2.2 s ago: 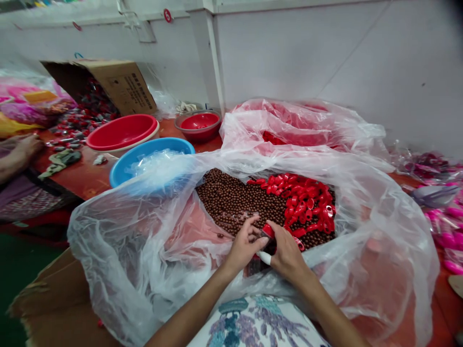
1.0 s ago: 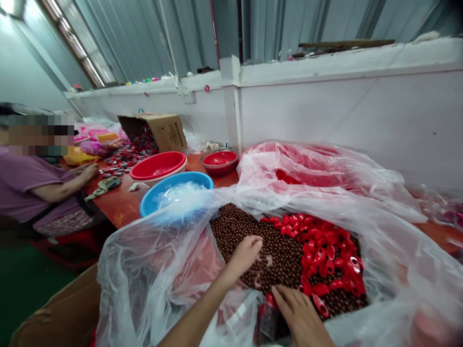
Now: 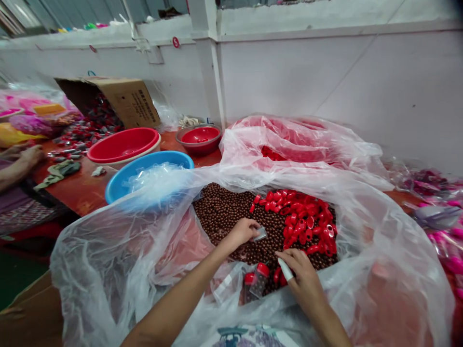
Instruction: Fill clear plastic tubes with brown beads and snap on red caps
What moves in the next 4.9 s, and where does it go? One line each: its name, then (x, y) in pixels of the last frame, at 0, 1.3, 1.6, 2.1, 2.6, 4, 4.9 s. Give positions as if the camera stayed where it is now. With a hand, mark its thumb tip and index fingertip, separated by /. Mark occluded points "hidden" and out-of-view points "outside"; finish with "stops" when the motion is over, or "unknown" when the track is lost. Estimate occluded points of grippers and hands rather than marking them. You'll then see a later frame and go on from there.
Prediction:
clear plastic tube: (259, 233) (276, 232) (267, 233) (256, 240) (257, 245) (264, 259) (267, 262)
left hand: (261, 234)/(263, 229) (279, 235)/(277, 226) (269, 237)/(270, 227) (258, 242)/(260, 234) (259, 251)/(262, 238) (266, 262)/(270, 248) (268, 267)/(273, 251)
right hand: (289, 267)/(275, 253) (299, 257)/(288, 244) (303, 248)/(288, 231) (297, 231)/(282, 219) (290, 225)/(284, 215) (278, 258)/(271, 244) (283, 264)/(277, 251)

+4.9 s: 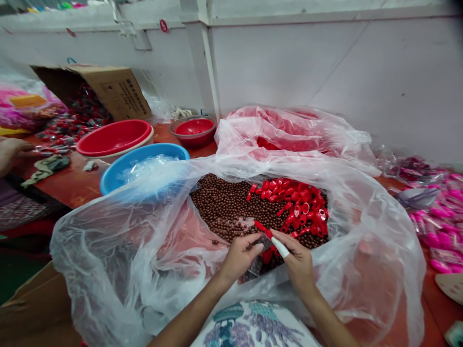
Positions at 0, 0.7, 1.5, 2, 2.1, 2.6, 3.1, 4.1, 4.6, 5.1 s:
clear bead tube with red cap: (255, 266) (255, 266) hidden hidden hidden hidden hidden (225, 238) hidden hidden
clear plastic tube: (263, 243) (263, 245) (265, 246) (263, 247) (261, 248) (256, 261) (257, 262) (229, 237) hidden hidden
red plastic cap: (264, 230) (264, 231) (267, 236) (264, 232) (263, 232) (256, 247) (257, 249) (227, 228) hidden hidden
left hand: (264, 247)/(268, 233) (264, 250)/(269, 235) (264, 252)/(269, 238) (264, 243)/(268, 236) (256, 233)/(268, 236) (256, 236)/(267, 250) (255, 236)/(263, 234) (236, 246)/(232, 232) unknown
right hand: (277, 244)/(272, 233) (279, 246)/(272, 237) (280, 250)/(274, 241) (265, 256)/(271, 231) (265, 257)/(270, 232) (262, 267)/(261, 237) (263, 268)/(260, 239) (284, 283)/(271, 280) (306, 305)/(284, 276) (318, 299)/(293, 278)

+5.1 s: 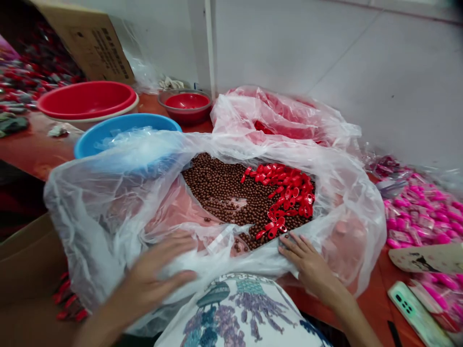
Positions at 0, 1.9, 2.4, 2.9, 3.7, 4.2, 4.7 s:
clear plastic tube: hidden hidden hidden hidden (229, 205) (227, 220) (225, 213)
large clear plastic bag of beads: (228, 222) (248, 233) (248, 208) stops

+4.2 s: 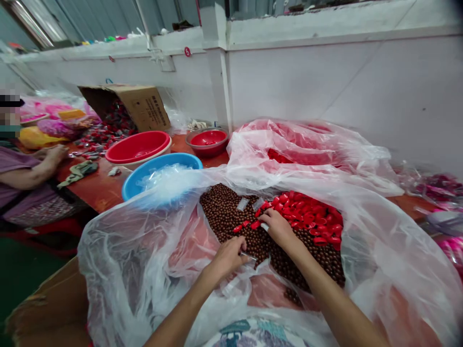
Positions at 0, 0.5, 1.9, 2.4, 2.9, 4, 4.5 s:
clear plastic tube: (245, 256) (243, 249) (257, 249) (257, 249) (258, 255) (277, 239) (277, 244)
left hand: (247, 259)/(246, 251) (244, 248)/(246, 245) (256, 201)/(254, 202) (241, 164)/(240, 164) (257, 258)/(258, 250) (277, 242)/(275, 238) (275, 246)/(276, 240)
right hand: (262, 223)/(257, 219) (289, 225)/(287, 225) (279, 250)/(272, 245) (280, 252)/(275, 244) (278, 222)/(272, 220) (305, 251)/(302, 242) (303, 250)/(297, 241)

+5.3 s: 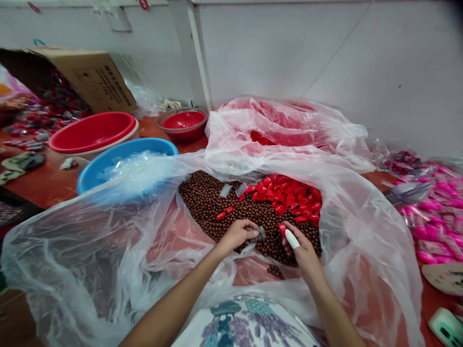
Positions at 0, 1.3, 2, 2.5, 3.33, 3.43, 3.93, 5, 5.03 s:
clear plastic tube: (258, 234) (267, 239) (259, 254) (258, 254) (255, 262) (250, 263) stops
red plastic cap: (283, 229) (275, 230) (263, 241) (263, 243) (256, 249) (252, 246) (255, 254) stops
clear plastic tube: (226, 191) (226, 191) (226, 191) (226, 191) (226, 191) (226, 191) (226, 187) (252, 222) (252, 222)
left hand: (258, 234)/(259, 230) (270, 241)/(272, 232) (263, 231)/(269, 236) (258, 229)/(265, 225) (258, 235)/(263, 229) (247, 228)/(252, 223) (228, 191)/(229, 184) (254, 222)/(255, 219) (255, 222)/(255, 219)
right hand: (287, 234)/(284, 223) (285, 244)/(274, 227) (263, 263)/(265, 235) (272, 247)/(266, 233) (255, 272)/(255, 244) (253, 278)/(253, 241) (271, 239)/(254, 226) (294, 225)/(296, 218) (295, 226)/(298, 219)

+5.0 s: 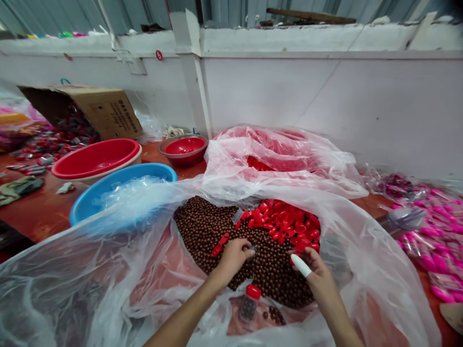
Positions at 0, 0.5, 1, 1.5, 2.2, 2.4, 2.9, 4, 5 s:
clear plastic tube: (250, 252) (256, 252) (259, 257) (258, 261) (258, 265) (259, 266) (260, 268) (261, 275) (257, 288)
red plastic cap: (294, 260) (287, 265) (287, 250) (265, 251) (265, 260) (266, 257) (265, 258) (265, 262) (260, 272)
left hand: (253, 252)/(254, 249) (258, 254)/(257, 249) (259, 261)/(259, 252) (262, 263)/(263, 251) (258, 266)/(260, 254) (260, 268)/(262, 255) (260, 269)/(261, 256) (263, 275)/(265, 261) (258, 262)/(268, 258)
right hand: (294, 258)/(297, 249) (287, 266)/(287, 257) (285, 261)/(285, 247) (274, 262)/(267, 249) (286, 275)/(266, 256) (275, 270)/(268, 254) (269, 275)/(266, 255) (271, 273)/(270, 263) (260, 300)/(259, 272)

